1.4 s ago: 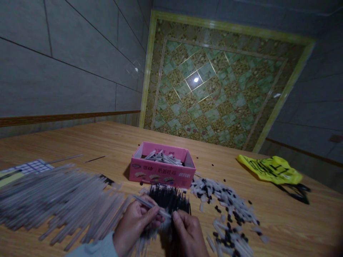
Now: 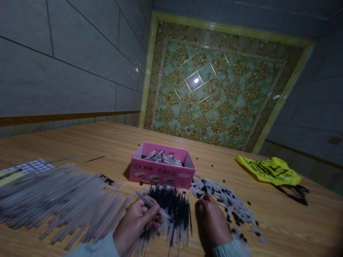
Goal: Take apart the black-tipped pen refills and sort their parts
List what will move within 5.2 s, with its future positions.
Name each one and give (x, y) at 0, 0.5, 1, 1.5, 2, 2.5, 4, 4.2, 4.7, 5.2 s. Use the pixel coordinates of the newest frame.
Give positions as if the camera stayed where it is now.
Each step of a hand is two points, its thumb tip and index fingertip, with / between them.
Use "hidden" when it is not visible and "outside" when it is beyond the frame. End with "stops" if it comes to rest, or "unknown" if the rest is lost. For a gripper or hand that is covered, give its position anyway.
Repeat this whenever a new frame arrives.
translucent pen barrel: (153, 206) (152, 204) (150, 202) (151, 202) (164, 216) (165, 217) (158, 217) (159, 217) (164, 227) (187, 180)
translucent pen cap: hidden (188, 203) (174, 208) (177, 205) (187, 200) (181, 206) (175, 212) (175, 216) (178, 226) (197, 195)
left hand: (162, 204)/(155, 205) (160, 202)/(154, 204) (157, 199)/(152, 201) (158, 200)/(157, 203) (163, 211)/(168, 222) (163, 213)/(168, 224) (165, 217)/(167, 226) (161, 222)/(168, 221) (159, 231)/(171, 226) (133, 197)/(129, 197)
right hand: (202, 204)/(197, 209) (191, 198)/(190, 190) (178, 210)/(179, 208) (180, 207)/(182, 206) (190, 199)/(191, 196) (185, 204)/(184, 202) (181, 209)/(179, 214) (180, 207)/(183, 222) (179, 214)/(188, 229) (200, 190)/(201, 206)

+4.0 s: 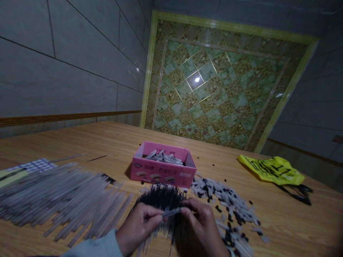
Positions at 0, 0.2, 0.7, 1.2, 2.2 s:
translucent pen barrel: (159, 216) (160, 216) (165, 225) (188, 179) hidden
translucent pen cap: (176, 211) (176, 215) (179, 225) (198, 194) hidden
left hand: (166, 216)/(168, 224) (163, 221)/(169, 220) (160, 230)/(172, 225) (134, 196)/(131, 196) (133, 193)/(135, 191)
right hand: (182, 208)/(180, 213) (181, 206)/(184, 221) (180, 213)/(189, 227) (201, 189)/(202, 205) (197, 170)/(195, 173)

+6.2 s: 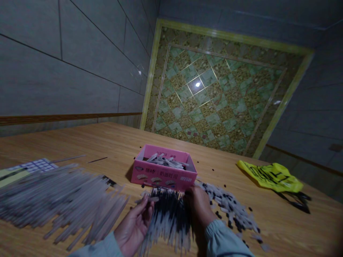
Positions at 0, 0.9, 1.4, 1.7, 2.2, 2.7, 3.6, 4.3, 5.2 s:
translucent pen barrel: (148, 200) (150, 201) (153, 207) (153, 207) (153, 207) (153, 209) (153, 210) (154, 213) (155, 213)
small black pen tip: hidden (180, 202) (176, 214) (178, 215) (174, 218) (174, 218) (172, 221) stops
left hand: (146, 202)/(148, 197) (149, 202)/(150, 199) (158, 205)/(155, 209) (158, 206)/(154, 207) (159, 206)/(155, 208) (160, 204)/(157, 209) (161, 205)/(154, 210) (165, 213)/(158, 216) (164, 211)/(158, 214)
right hand: (188, 197)/(185, 196) (181, 203)/(178, 196) (179, 216)/(174, 216) (181, 219)/(178, 217) (173, 224)/(173, 220) (175, 222)/(176, 219) (173, 224)/(174, 224) (178, 216)/(175, 232) unknown

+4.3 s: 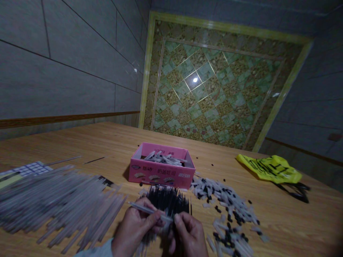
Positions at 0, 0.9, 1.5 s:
left hand: (162, 212)/(155, 214) (161, 209)/(156, 212) (159, 205)/(153, 208)

